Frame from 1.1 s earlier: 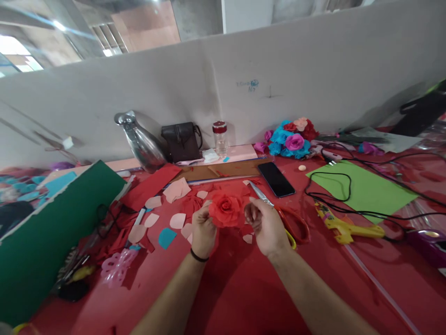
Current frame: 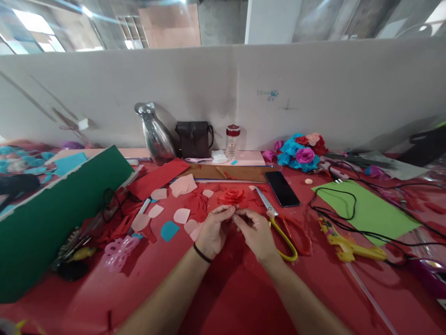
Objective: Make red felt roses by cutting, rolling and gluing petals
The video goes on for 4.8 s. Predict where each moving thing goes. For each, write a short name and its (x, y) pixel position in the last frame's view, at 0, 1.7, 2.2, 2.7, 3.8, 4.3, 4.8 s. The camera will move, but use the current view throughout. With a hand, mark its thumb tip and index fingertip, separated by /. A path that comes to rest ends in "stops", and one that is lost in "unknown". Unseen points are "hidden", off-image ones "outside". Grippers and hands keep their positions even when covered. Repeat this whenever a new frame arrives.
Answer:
red felt rose: (232, 196) (319, 130) (311, 139) (307, 143) stops
left hand: (236, 210)/(232, 210) (234, 214)/(245, 210) unknown
right hand: (233, 215)/(231, 218) (314, 135)/(316, 139) (307, 144)/(311, 144) (311, 143)/(315, 141) (224, 228)/(230, 235) (208, 258)/(222, 259) (197, 292)/(214, 293)

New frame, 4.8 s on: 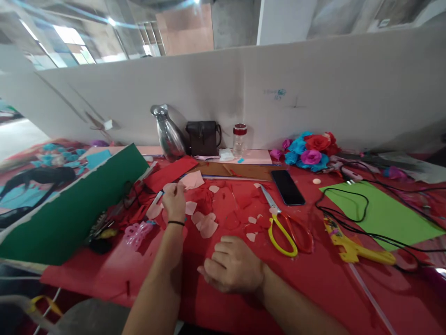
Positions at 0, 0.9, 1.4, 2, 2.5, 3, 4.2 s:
small rolled red bud on a stick: hidden hidden (234, 175) (237, 194) (238, 196) (238, 201) (240, 201)
left hand: (184, 187)/(187, 188) (235, 189)/(232, 189) (240, 181)/(234, 186) (238, 199)/(237, 197) (239, 204)/(234, 199) stops
right hand: (198, 270)/(213, 274) (234, 213)/(238, 228) (245, 198)/(242, 197) (235, 205)/(237, 211) (234, 208)/(236, 212) (233, 208)/(238, 215) (235, 207)/(235, 208)

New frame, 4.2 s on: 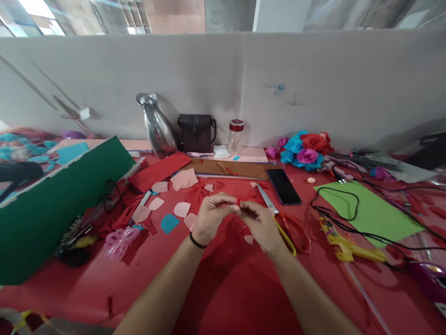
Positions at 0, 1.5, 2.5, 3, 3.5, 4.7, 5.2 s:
right hand: (234, 210)/(234, 211) (244, 203)/(244, 207) (244, 203)/(242, 206) (243, 204)/(241, 206) (247, 206)/(244, 211) (245, 202)/(246, 207) (245, 203)/(246, 202)

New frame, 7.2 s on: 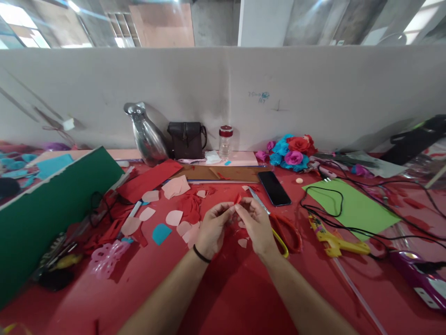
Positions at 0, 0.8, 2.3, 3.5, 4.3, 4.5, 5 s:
small rolled red bud on a stick: (237, 200) (240, 205) (224, 197) (230, 201) stops
yellow-handled scissors: (268, 215) (268, 215) (245, 232) hidden (255, 217) stops
left hand: (238, 209)/(234, 208) (242, 213)/(238, 213) (227, 201)/(225, 200) (229, 205)/(228, 204) (228, 205)/(224, 204) stops
right hand: (236, 205)/(239, 205) (245, 200)/(242, 203) (243, 260)/(242, 231) unknown

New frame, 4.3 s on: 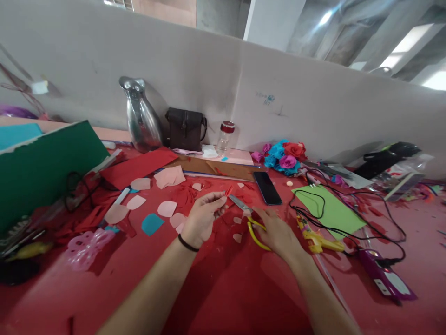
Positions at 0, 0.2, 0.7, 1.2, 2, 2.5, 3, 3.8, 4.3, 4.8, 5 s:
small rolled red bud on a stick: (229, 193) (227, 191) (228, 193) (231, 194) (235, 197) (225, 188) (223, 184) (228, 188) (221, 187) (224, 187) (225, 192)
yellow hot glue gun: (314, 239) (314, 239) (314, 239) (314, 239) (313, 239) (296, 223) (267, 195) (263, 199) (264, 198) (255, 201) (254, 202)
left hand: (229, 199)/(225, 198) (228, 199)/(222, 198) (229, 202)/(223, 198) (235, 204)/(228, 200) (233, 205)/(231, 199) (225, 198)/(223, 194) stops
right hand: (258, 225)/(253, 211) (258, 219)/(248, 210) (227, 214)/(227, 212) (227, 215)/(225, 218) (327, 246)/(314, 230) (294, 234)/(292, 227) (262, 204)/(255, 212) (264, 206)/(258, 225) (265, 205)/(251, 212) (253, 210)/(244, 216) (252, 210)/(244, 214)

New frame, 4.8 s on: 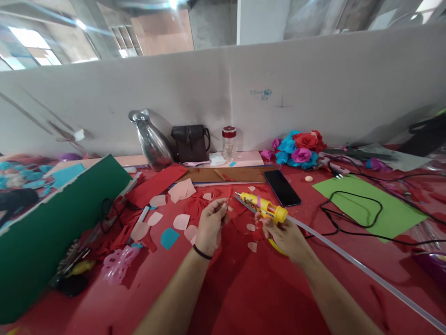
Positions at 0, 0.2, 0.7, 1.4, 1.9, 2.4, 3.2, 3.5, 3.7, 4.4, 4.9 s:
small rolled red bud on a stick: (230, 195) (232, 199) (228, 197) (231, 196) (229, 195) (230, 194) (231, 194) (231, 193) (229, 192) (235, 193) (242, 197)
yellow hot glue gun: (264, 206) (264, 206) (264, 206) (263, 206) (262, 206) (262, 207) (262, 209) (263, 207) (277, 209) (327, 221) (332, 232)
left hand: (230, 204)/(228, 202) (231, 205)/(228, 203) (222, 206)/(225, 200) (232, 207)/(227, 206) (231, 206)/(227, 208) (232, 212)/(228, 210) (231, 216)/(228, 210) (233, 214)/(228, 211) (231, 209)/(227, 209) (237, 206)/(232, 212) (241, 215)/(238, 218)
right hand: (261, 216)/(256, 222) (261, 216)/(256, 220) (261, 216)/(258, 221) (260, 215)/(257, 221) (260, 216)/(255, 219) (259, 217)/(255, 223) (257, 219)/(263, 235) (258, 215)/(265, 231) (273, 218)/(279, 221) (331, 235)/(310, 221) (241, 204)/(243, 204)

